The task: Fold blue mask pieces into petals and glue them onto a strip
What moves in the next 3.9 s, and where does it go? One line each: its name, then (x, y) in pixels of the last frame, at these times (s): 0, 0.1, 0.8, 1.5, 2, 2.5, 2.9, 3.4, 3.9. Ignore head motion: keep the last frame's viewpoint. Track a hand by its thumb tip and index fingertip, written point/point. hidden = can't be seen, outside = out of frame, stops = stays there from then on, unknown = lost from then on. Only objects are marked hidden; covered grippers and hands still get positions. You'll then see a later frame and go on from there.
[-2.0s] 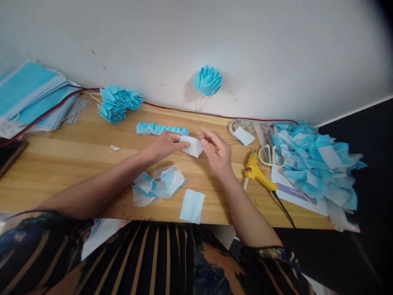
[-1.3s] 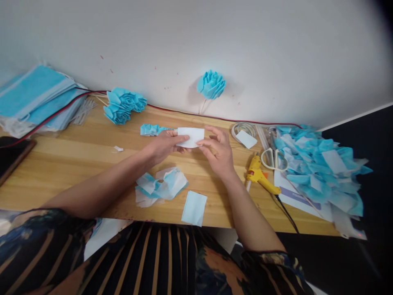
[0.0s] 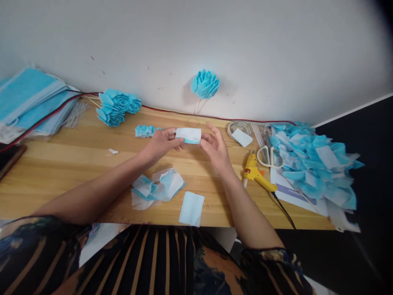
blue and white mask piece: (189, 135) (190, 139) (192, 136) (189, 138) (187, 136) (190, 138) (190, 136) (195, 142) (193, 151)
left hand: (188, 141)/(186, 139) (188, 144)/(187, 141) (192, 144)/(189, 145) (190, 144)/(188, 145) (189, 141)/(185, 146) (193, 143)/(186, 149) (192, 146)/(189, 146) (192, 146)/(187, 147) (191, 151)/(188, 155)
right hand: (200, 141)/(203, 125) (195, 145)/(201, 124) (194, 144)/(200, 124) (198, 147)/(193, 149) (193, 148)/(190, 148) (193, 145)/(198, 133) (193, 145)/(195, 131) (192, 148)/(194, 132) (196, 144)/(194, 139)

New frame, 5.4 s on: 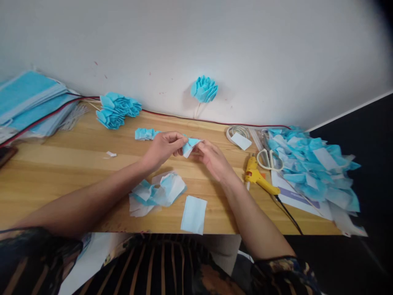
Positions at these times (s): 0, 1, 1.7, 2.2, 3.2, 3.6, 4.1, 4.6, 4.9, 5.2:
left hand: (192, 141)/(186, 148) (190, 140)/(188, 146) (190, 139)/(186, 147) (189, 140)/(187, 148) (193, 149)/(184, 156) (193, 147)/(187, 155) (194, 148)/(186, 156) (196, 148)/(190, 152) (196, 150)/(188, 153) (196, 147)/(186, 150)
right hand: (198, 142)/(193, 142) (192, 148)/(194, 153) (195, 143)/(194, 150) (192, 146)/(194, 149) (192, 148)/(196, 155) (197, 143)/(195, 150) (201, 140)/(198, 151) (194, 148)/(197, 153) (195, 147)/(197, 154) (221, 131)/(219, 126)

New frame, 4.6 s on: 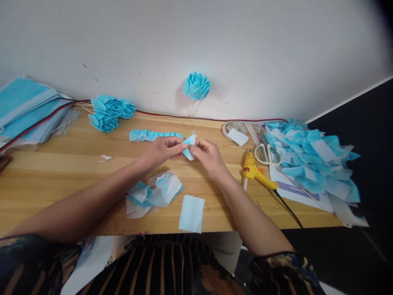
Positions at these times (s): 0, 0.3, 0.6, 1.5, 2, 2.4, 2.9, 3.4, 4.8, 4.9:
blue and white mask piece: (189, 147) (187, 148) (185, 144) (186, 139) (184, 146) (186, 154) stops
yellow hot glue gun: (251, 169) (251, 169) (251, 169) (251, 167) (289, 170) (231, 167) (225, 170) (223, 170) (226, 173) (226, 173)
left hand: (190, 146)/(185, 150) (190, 148)/(183, 151) (190, 145)/(180, 149) (188, 141)/(181, 146) (183, 148)/(177, 154) (186, 156)/(181, 163) stops
right hand: (189, 146)/(192, 151) (190, 145)/(192, 152) (214, 128)/(213, 122) (263, 183)/(255, 165) (268, 173)/(265, 180) (232, 172)/(217, 168) (221, 173)/(206, 166) (215, 176)/(204, 174) (219, 176)/(211, 183) (219, 176)/(212, 184)

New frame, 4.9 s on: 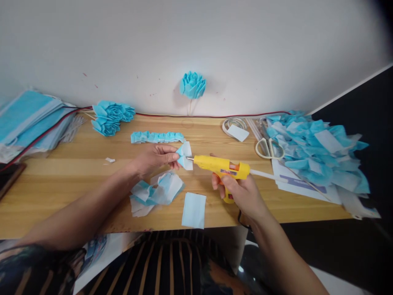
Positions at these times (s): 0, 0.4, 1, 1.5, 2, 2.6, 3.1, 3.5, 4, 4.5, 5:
blue and white mask piece: (185, 156) (184, 156) (184, 151) (183, 152) (182, 151) (188, 152) (186, 151) (186, 153) (177, 143) (179, 144) (183, 147)
yellow hot glue gun: (224, 170) (222, 170) (254, 163) stops
left hand: (182, 156)/(179, 165) (183, 157)/(178, 165) (181, 152)/(179, 160) (183, 153)/(178, 160) (184, 154)/(181, 156) (181, 150)/(180, 154) (180, 150)/(176, 156) (182, 151)/(180, 156) (176, 141)/(171, 150) (179, 146)/(174, 152) (181, 149)/(177, 154)
right hand: (217, 173)/(211, 181) (215, 175)/(205, 172) (253, 170)/(256, 148) (222, 162)/(221, 132) (183, 154)/(182, 128) (189, 151)/(188, 129) (186, 154)/(185, 132) (184, 157)/(184, 132) (191, 151)/(189, 132) (185, 154)/(182, 153) (185, 152)/(188, 129)

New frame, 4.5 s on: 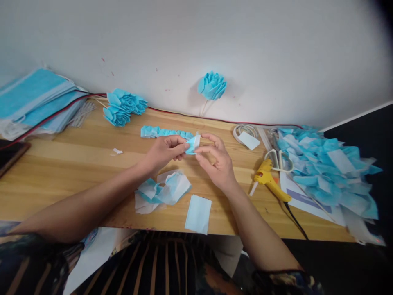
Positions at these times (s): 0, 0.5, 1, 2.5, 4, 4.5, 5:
blue and white mask piece: (193, 144) (195, 148) (195, 148) (195, 150) (193, 154) (191, 155) (190, 152)
left hand: (193, 146)/(186, 151) (195, 150)/(188, 154) (195, 144)/(189, 155) (195, 148)/(188, 157) (196, 159)/(186, 161) (194, 159)/(187, 159) (193, 155)/(186, 157)
right hand: (197, 155)/(194, 154) (197, 153)/(202, 130) (197, 154)/(200, 132) (195, 156)/(197, 135) (195, 152)/(196, 154) (198, 152)/(195, 153) (204, 152)/(188, 148)

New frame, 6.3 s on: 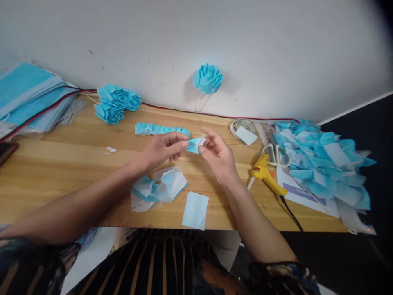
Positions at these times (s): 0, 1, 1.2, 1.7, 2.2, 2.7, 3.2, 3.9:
left hand: (190, 143)/(189, 145) (184, 129)/(177, 144) (191, 139)/(187, 144) (189, 145)/(182, 148) (191, 146)/(187, 144) (191, 155)/(184, 157) (193, 156)/(184, 157) (193, 155)/(189, 154)

